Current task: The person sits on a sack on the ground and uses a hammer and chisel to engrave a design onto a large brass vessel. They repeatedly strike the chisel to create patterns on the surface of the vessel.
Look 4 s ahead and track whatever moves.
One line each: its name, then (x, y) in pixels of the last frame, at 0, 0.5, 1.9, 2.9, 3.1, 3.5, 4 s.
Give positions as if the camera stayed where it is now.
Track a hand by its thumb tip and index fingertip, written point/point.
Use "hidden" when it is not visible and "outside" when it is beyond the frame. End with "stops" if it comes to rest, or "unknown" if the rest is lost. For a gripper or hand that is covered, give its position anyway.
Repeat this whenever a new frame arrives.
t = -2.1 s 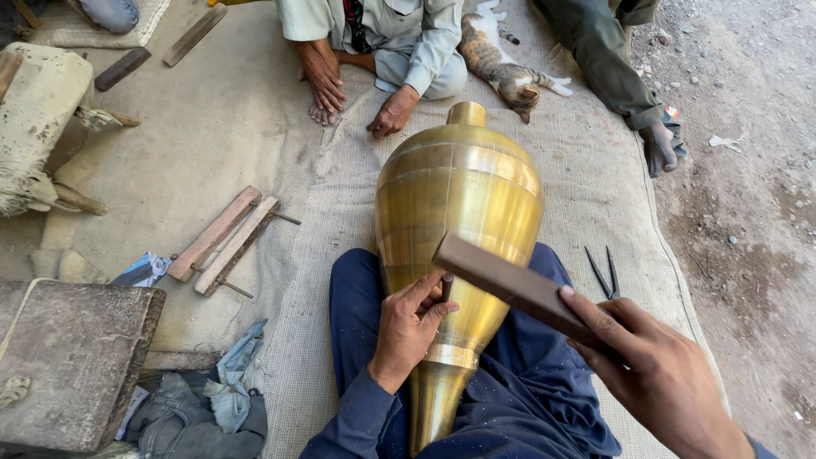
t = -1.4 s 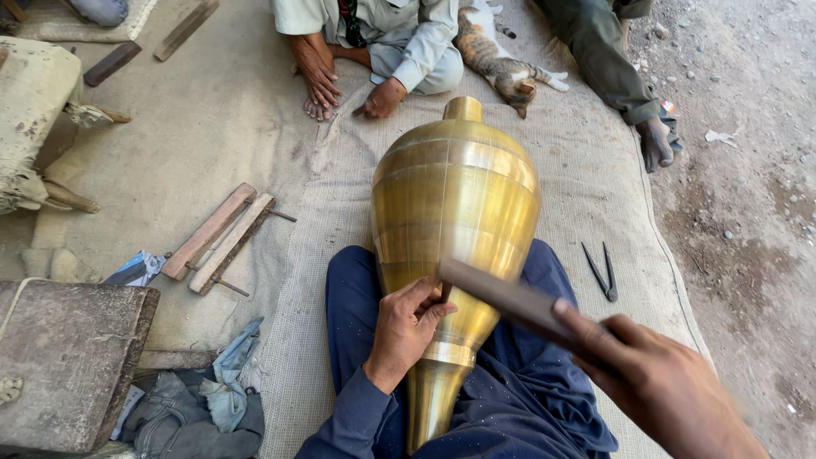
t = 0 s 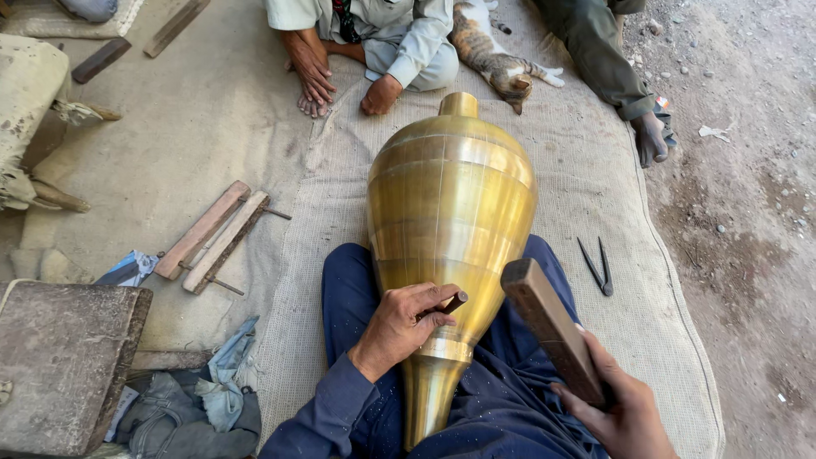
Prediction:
flat dark wooden mallet stick: (571, 360) (561, 368) (551, 257) (586, 298) (588, 296) (595, 307) (587, 306)
small metal chisel: (447, 306) (453, 316) (426, 270) (444, 278) (446, 277) (449, 283) (443, 285)
left hand: (454, 321)/(462, 290) (451, 326)/(464, 301) (445, 278)/(427, 254) (457, 287)/(445, 258) (458, 290)/(448, 251) (460, 297)/(450, 257) (456, 293)/(444, 264)
right hand: (553, 392)/(565, 324) (564, 407)/(570, 341) (554, 276)/(504, 227) (568, 321)/(542, 252) (577, 326)/(547, 250) (577, 338)/(553, 262) (566, 330)/(556, 256)

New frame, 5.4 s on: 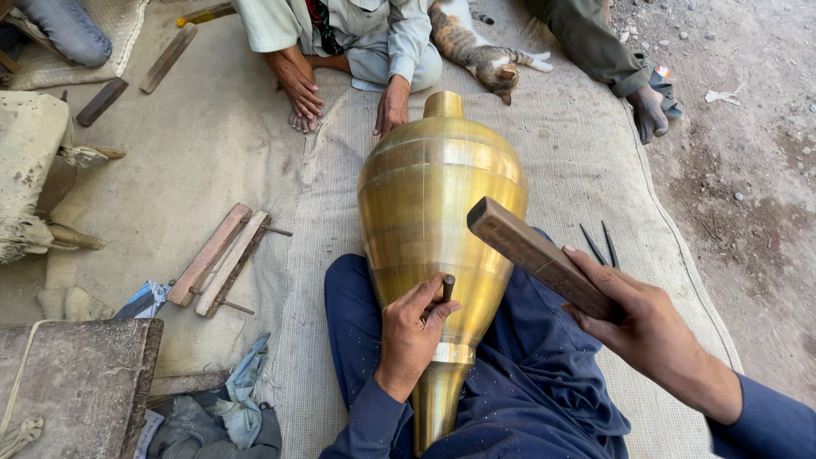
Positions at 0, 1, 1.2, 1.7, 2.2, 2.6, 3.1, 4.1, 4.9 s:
flat dark wooden mallet stick: (580, 286) (579, 304) (578, 302) (576, 309) (597, 326) (563, 325) (592, 308) (565, 265) (579, 289)
small metal chisel: (446, 291) (445, 299) (447, 298) (441, 304) (438, 314) (425, 330) (397, 309) (427, 283) (439, 282)
left hand: (460, 304)/(450, 274) (459, 311)/(449, 282) (459, 312)/(448, 284) (457, 315)/(443, 285) (453, 319)/(436, 289) (445, 325)/(435, 309) (418, 308)/(395, 294) (440, 290)/(420, 260) (453, 296)/(439, 258)
right hand: (570, 321)/(552, 255) (562, 330)/(545, 270) (562, 335)/(543, 277) (565, 341)/(546, 274) (568, 354)/(535, 287) (575, 358)/(537, 294) (575, 329)/(556, 262) (554, 283)/(493, 226) (566, 320)/(538, 254)

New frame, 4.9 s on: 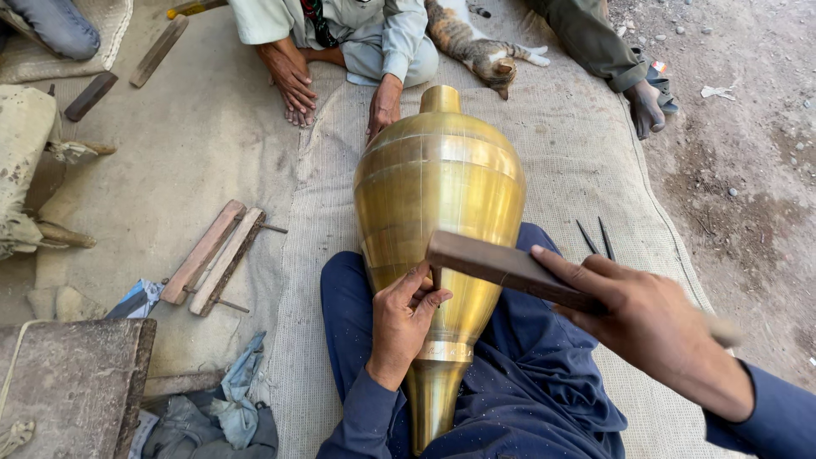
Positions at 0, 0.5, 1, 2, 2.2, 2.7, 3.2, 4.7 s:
flat dark wooden mallet stick: (576, 286) (585, 288) (573, 284) (572, 287) (577, 289) (565, 287) (582, 292) (556, 331)
small metal chisel: (436, 279) (440, 283) (439, 287) (441, 293) (442, 296) (440, 298) (439, 303) (430, 277)
left hand: (450, 293)/(436, 255) (453, 300)/(442, 260) (452, 303)/(441, 266) (455, 309)/(444, 274) (454, 310)/(443, 272) (453, 310)/(440, 278) (453, 311)/(434, 278) (443, 290)/(434, 256)
right hand: (564, 316)/(536, 251) (569, 320)/(541, 238) (562, 320)/(537, 244) (564, 318)/(538, 256) (565, 322)/(537, 262) (558, 323)/(531, 255) (567, 320)/(526, 263) (542, 347)/(556, 289)

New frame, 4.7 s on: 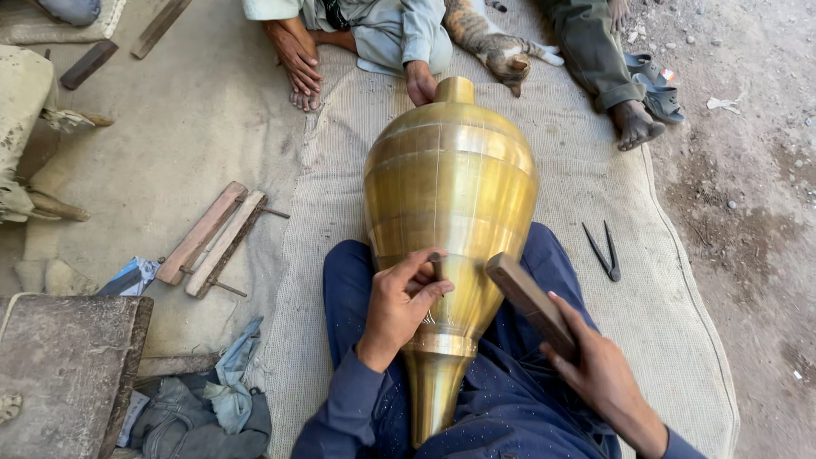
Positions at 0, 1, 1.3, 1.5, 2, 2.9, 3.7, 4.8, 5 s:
flat dark wooden mallet stick: (558, 331) (585, 307) (584, 292) (590, 296) (580, 289) (588, 311) (580, 313) (576, 342) (582, 351)
small metal chisel: (437, 270) (463, 269) (460, 269) (457, 270) (447, 278) (448, 283) (448, 283) (456, 298) (458, 298)
left hand: (449, 285)/(443, 250) (468, 289)/(473, 249) (464, 288)/(465, 247) (461, 288)/(460, 248) (459, 296)/(451, 257) (461, 298)/(453, 253) (460, 304)/(453, 262) (459, 312)/(464, 280) (461, 315)/(467, 282)
right hand: (544, 347)/(560, 290) (564, 329)/(586, 262) (565, 323)/(566, 254) (572, 323)/(564, 254) (569, 325)/(563, 251) (566, 327)/(554, 259) (568, 344)/(562, 274) (569, 371)/(573, 297) (567, 371)/(579, 302)

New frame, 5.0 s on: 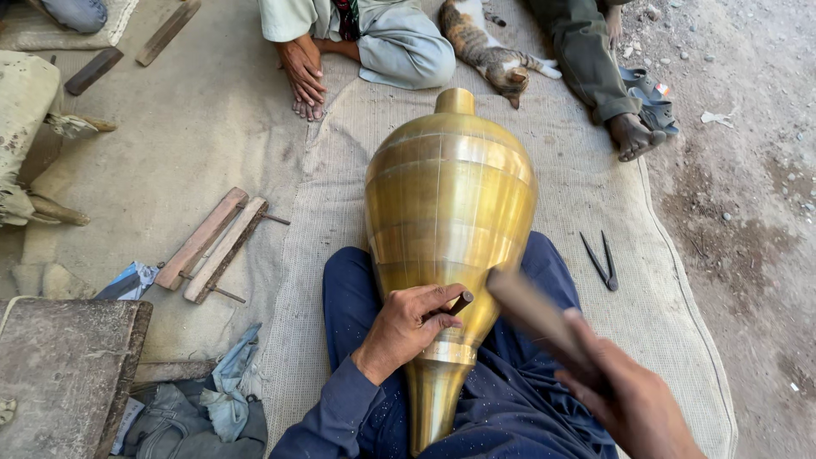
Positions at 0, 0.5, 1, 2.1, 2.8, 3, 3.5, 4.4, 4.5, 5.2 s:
flat dark wooden mallet stick: (580, 360) (579, 377) (569, 363) (590, 323) (575, 324) (586, 313) (568, 357) (587, 328) (553, 314) (568, 320)
small metal chisel: (456, 306) (463, 315) (406, 307) (415, 331) (433, 319) (430, 305) (466, 313) (431, 313) (423, 312) (430, 315)
left hand: (460, 323)/(465, 289) (463, 330)/(478, 298) (426, 309)/(405, 290) (433, 319)/(424, 311) (455, 320)/(447, 300) (448, 313)/(441, 282) (465, 324)/(485, 295) (446, 316)/(438, 295) (442, 316)/(433, 308) (445, 320)/(428, 293)
right hand: (565, 380)/(577, 311) (550, 396)/(580, 334) (550, 389)/(570, 320) (559, 338)/(481, 300) (562, 358)/(539, 285) (562, 335)/(561, 267) (560, 379)/(579, 320) (562, 352)/(529, 293) (565, 349)/(523, 289) (544, 346)/(517, 272)

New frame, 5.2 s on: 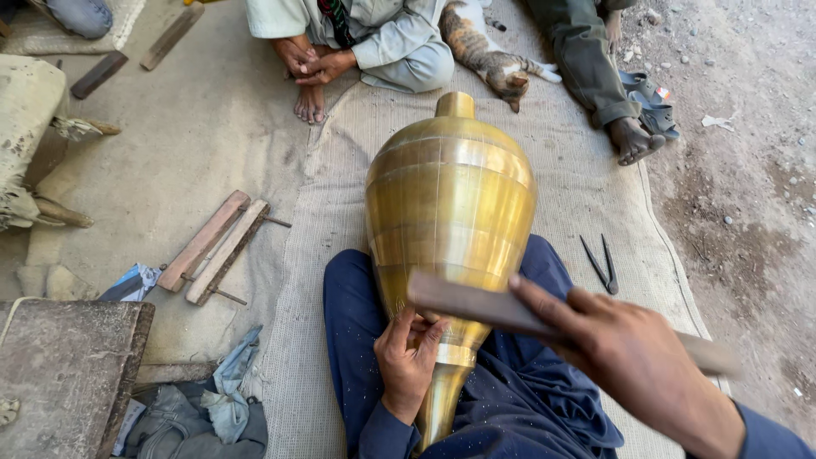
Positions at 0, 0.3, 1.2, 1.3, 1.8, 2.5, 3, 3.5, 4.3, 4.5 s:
flat dark wooden mallet stick: (567, 323) (576, 340) (574, 370) (569, 349) (512, 324) (549, 324) (563, 337) (564, 332) (581, 293) (578, 303)
small metal chisel: (430, 317) (445, 314) (421, 316) (417, 323) (421, 326) (426, 330) (435, 284) (439, 290) (449, 290) (447, 292)
left hand: (445, 323)/(428, 296) (457, 323)/(452, 289) (436, 318)/(414, 300) (437, 324)/(416, 306) (434, 324)/(420, 314) (445, 327)/(436, 308) (447, 294)/(436, 260) (453, 306)/(447, 271) stops
right hand: (543, 349)/(517, 275) (554, 363)/(549, 289) (558, 389)/(560, 317) (559, 370)/(546, 301) (550, 345)/(475, 296) (558, 362)/(527, 290) (542, 350)/(552, 285) (547, 345)/(549, 280) (555, 322)/(549, 252) (557, 330)/(550, 258)

